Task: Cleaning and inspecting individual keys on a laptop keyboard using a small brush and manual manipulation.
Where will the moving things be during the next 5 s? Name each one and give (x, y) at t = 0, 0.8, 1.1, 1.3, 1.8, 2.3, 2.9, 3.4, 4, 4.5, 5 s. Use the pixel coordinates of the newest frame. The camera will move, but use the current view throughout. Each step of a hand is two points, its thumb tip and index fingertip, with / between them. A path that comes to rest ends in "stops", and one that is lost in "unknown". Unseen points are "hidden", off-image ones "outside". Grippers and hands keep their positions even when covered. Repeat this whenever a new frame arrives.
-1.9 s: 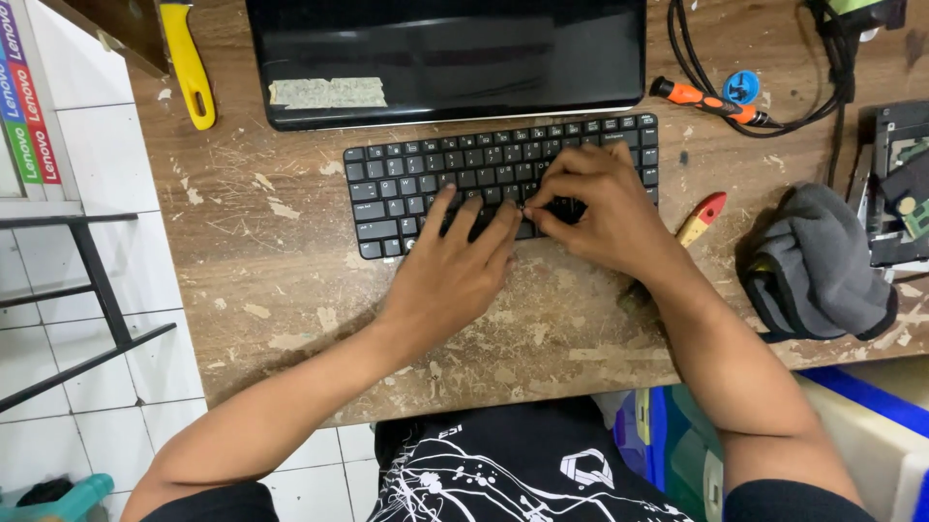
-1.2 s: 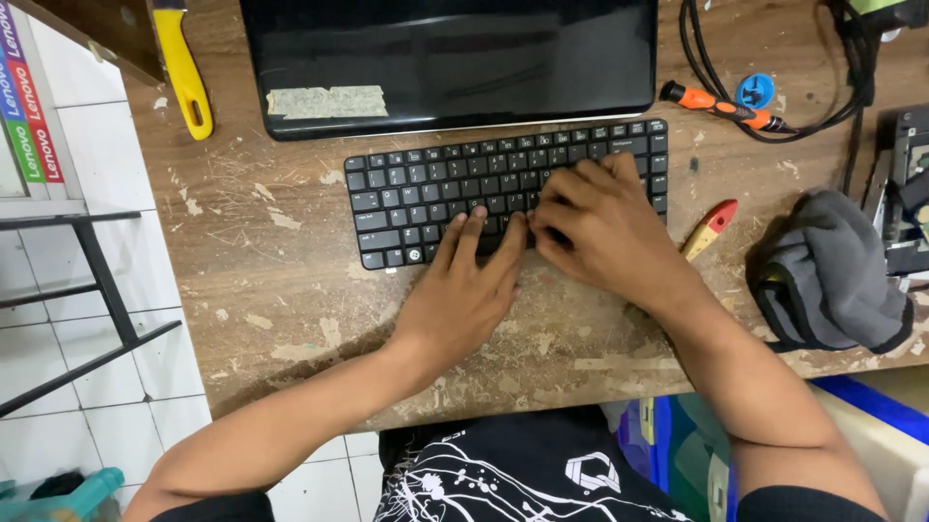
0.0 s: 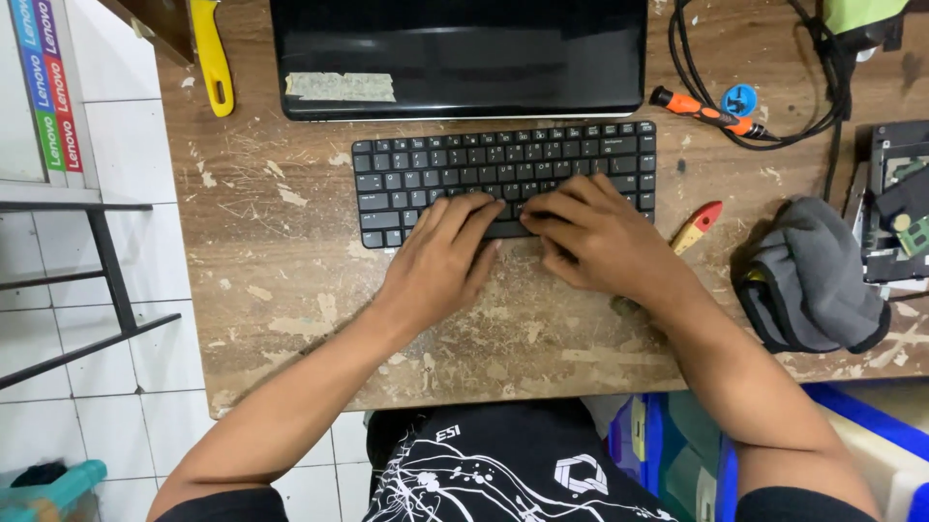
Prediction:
small wooden brush with red-tipped handle: (682, 244) (682, 244) (682, 244) (682, 244) (682, 244) (682, 244) (682, 244) (665, 254) (595, 207) (550, 196) (531, 205)
black keycap: hidden hidden (522, 212) (522, 212) (507, 213) (475, 193) (461, 192) (460, 197) (459, 204) (454, 202) (467, 206)
left hand: (496, 245)/(499, 206) (504, 226)/(507, 206) (505, 228)/(507, 205) (504, 225)/(505, 207) (503, 208)/(501, 211) (457, 191)/(472, 193) (448, 182)/(457, 183) (482, 216)/(511, 208) (471, 210)/(485, 169) (464, 203)/(466, 168) (481, 210)/(477, 176)
right hand: (540, 236)/(535, 233) (533, 238)/(523, 228) (550, 223)/(537, 207) (539, 232)/(530, 216) (532, 241)/(536, 225) (513, 251)/(517, 220) (508, 268)/(518, 218) (633, 276)/(662, 288) (546, 218)/(547, 207) (513, 206)/(515, 205) (500, 217)/(501, 210)

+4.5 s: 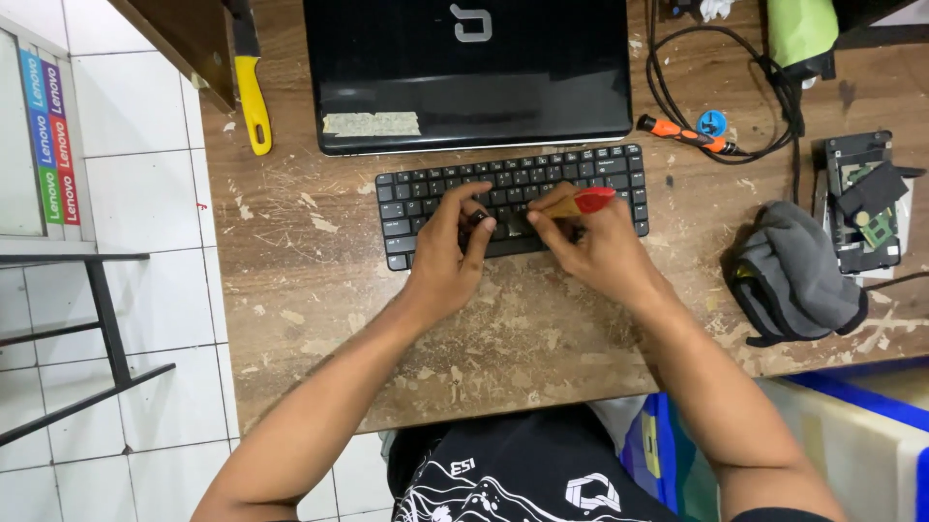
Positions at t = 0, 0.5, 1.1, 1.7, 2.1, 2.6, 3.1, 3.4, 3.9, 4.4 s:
small wooden brush with red-tipped handle: (563, 209) (550, 216) (586, 200) (589, 282) (587, 286) (643, 259) (652, 229) stops
black keycap: (478, 219) (489, 223) (511, 244) (534, 266) (537, 273) (533, 269) (530, 273) (530, 268) (528, 225) (513, 226)
left hand: (485, 220)/(486, 189) (501, 226)/(496, 195) (508, 230)/(510, 224) (531, 283)/(512, 205) (529, 290)/(520, 212) (533, 283)/(511, 209) (521, 273)/(529, 243) (517, 263)/(531, 242) (501, 243)/(504, 206) (500, 244)/(500, 227)
right hand: (532, 219)/(533, 218) (523, 228)/(523, 222) (551, 208)/(553, 205) (555, 279)/(549, 275) (556, 284)/(556, 281) (615, 274)/(623, 270) (623, 245)/(651, 209) (533, 281)/(522, 254) (530, 234)/(525, 223) (522, 227)/(523, 222)

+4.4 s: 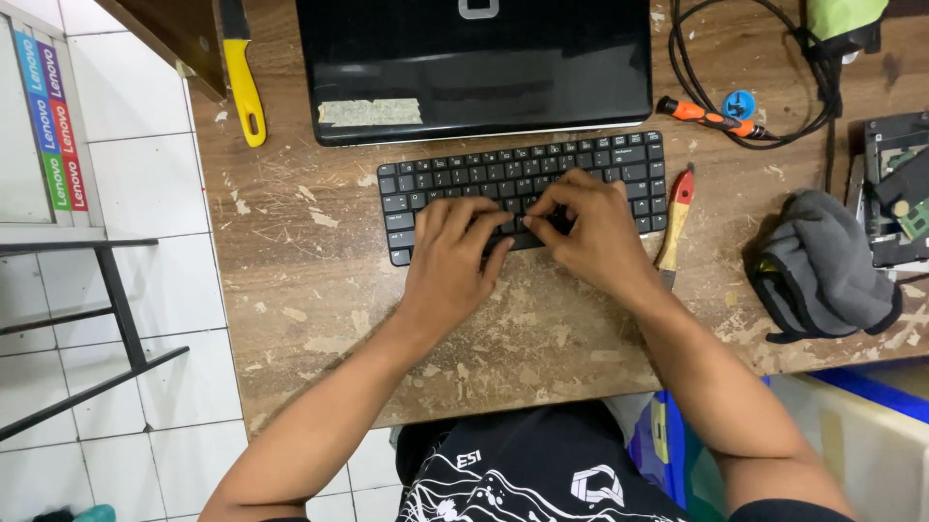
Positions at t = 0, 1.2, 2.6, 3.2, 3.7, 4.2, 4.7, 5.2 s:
black keycap: (521, 222) (528, 220) (543, 217) (543, 217) hidden hidden hidden hidden
left hand: (507, 240)/(507, 222) (508, 252)/(517, 229) (526, 276)/(531, 230) (525, 274)/(527, 223) (509, 238)/(507, 213) (508, 237)/(506, 222) (508, 225)/(507, 220) (507, 221)/(504, 224)
right hand: (531, 222)/(532, 217) (539, 216)/(538, 212) (561, 205)/(553, 205) (563, 208)/(555, 209) (546, 224)/(536, 231) (562, 223)/(553, 227) (544, 219)/(551, 212) (548, 216)/(553, 218)

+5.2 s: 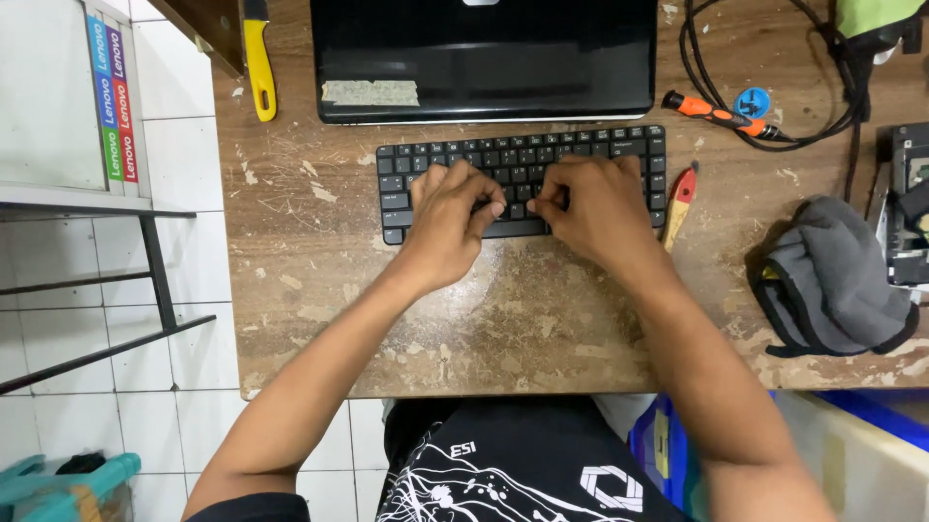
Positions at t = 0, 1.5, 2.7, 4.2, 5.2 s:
small wooden brush with red-tipped handle: (676, 218) (529, 204) (557, 244) (629, 244) (597, 276)
black keycap: (498, 209) hidden hidden (494, 271) (504, 282)
left hand: (498, 208)/(496, 212) (456, 266)/(474, 233) (451, 261)/(474, 221) (494, 279)/(496, 270) (504, 283)/(485, 296)
right hand: (540, 206)/(545, 209) (499, 206)/(503, 198) (550, 252)/(538, 206) (606, 246)/(576, 228) (565, 266)/(565, 269)

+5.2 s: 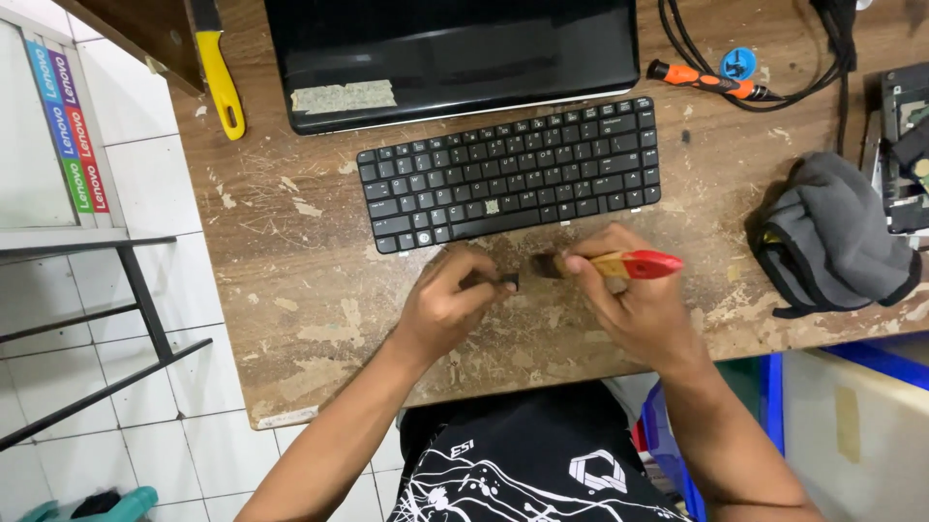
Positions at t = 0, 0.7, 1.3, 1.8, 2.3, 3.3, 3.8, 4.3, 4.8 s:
small wooden brush with red-tipped handle: (607, 265) (579, 275) (611, 260) (633, 258) (651, 276) (669, 268) (603, 282) (616, 289) (600, 312)
black keycap: (509, 280) (504, 261) (516, 259) (525, 257) (527, 273) (531, 280) (528, 272) (527, 273) (526, 282)
left hand: (511, 281)/(492, 296) (500, 273)/(507, 228) (498, 263)/(502, 231) (522, 267)/(522, 251) (521, 280)/(513, 291) (531, 290)/(523, 297) (522, 277)/(531, 258) (522, 280)/(537, 254) (529, 287)/(542, 225)
right hand: (573, 258)/(572, 261) (548, 268)/(545, 262) (583, 249)/(577, 243) (600, 248)/(597, 250) (625, 268)/(609, 270) (633, 258)/(625, 261) (573, 275)/(568, 271) (576, 286)/(576, 281) (569, 322)/(559, 309)

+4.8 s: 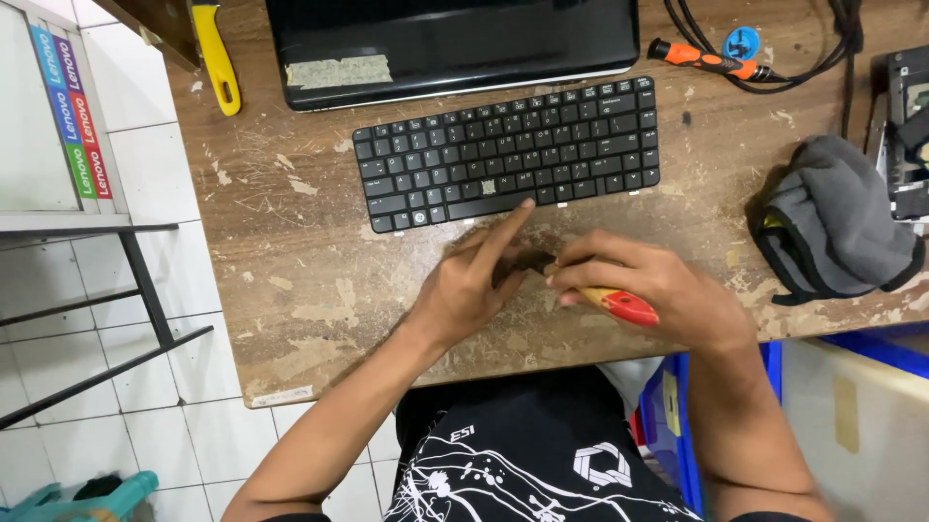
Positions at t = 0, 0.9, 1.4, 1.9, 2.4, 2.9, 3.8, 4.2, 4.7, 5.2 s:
small wooden brush with red-tipped handle: (592, 291) (673, 203) (668, 182) stops
black keycap: (520, 262) (511, 244) (487, 215) (491, 221) (486, 184) (479, 186) (482, 188) (485, 182) hidden hidden
left hand: (523, 268)/(535, 203) (522, 257)/(513, 225) (478, 217)/(486, 195) (481, 228)/(474, 192) (466, 218)/(470, 211) (459, 216)/(456, 195) (470, 241)/(483, 199) (469, 238)/(483, 193) (476, 212)/(473, 188) (476, 185)/(472, 190)
right hand: (560, 299)/(550, 286) (649, 201)/(678, 177) (560, 229)/(565, 206) (494, 227)/(484, 209) (497, 180)/(489, 159) (494, 186)/(491, 173) (502, 179)/(501, 183) (500, 178)/(498, 174) (498, 241)/(492, 198) (485, 256)/(494, 196)

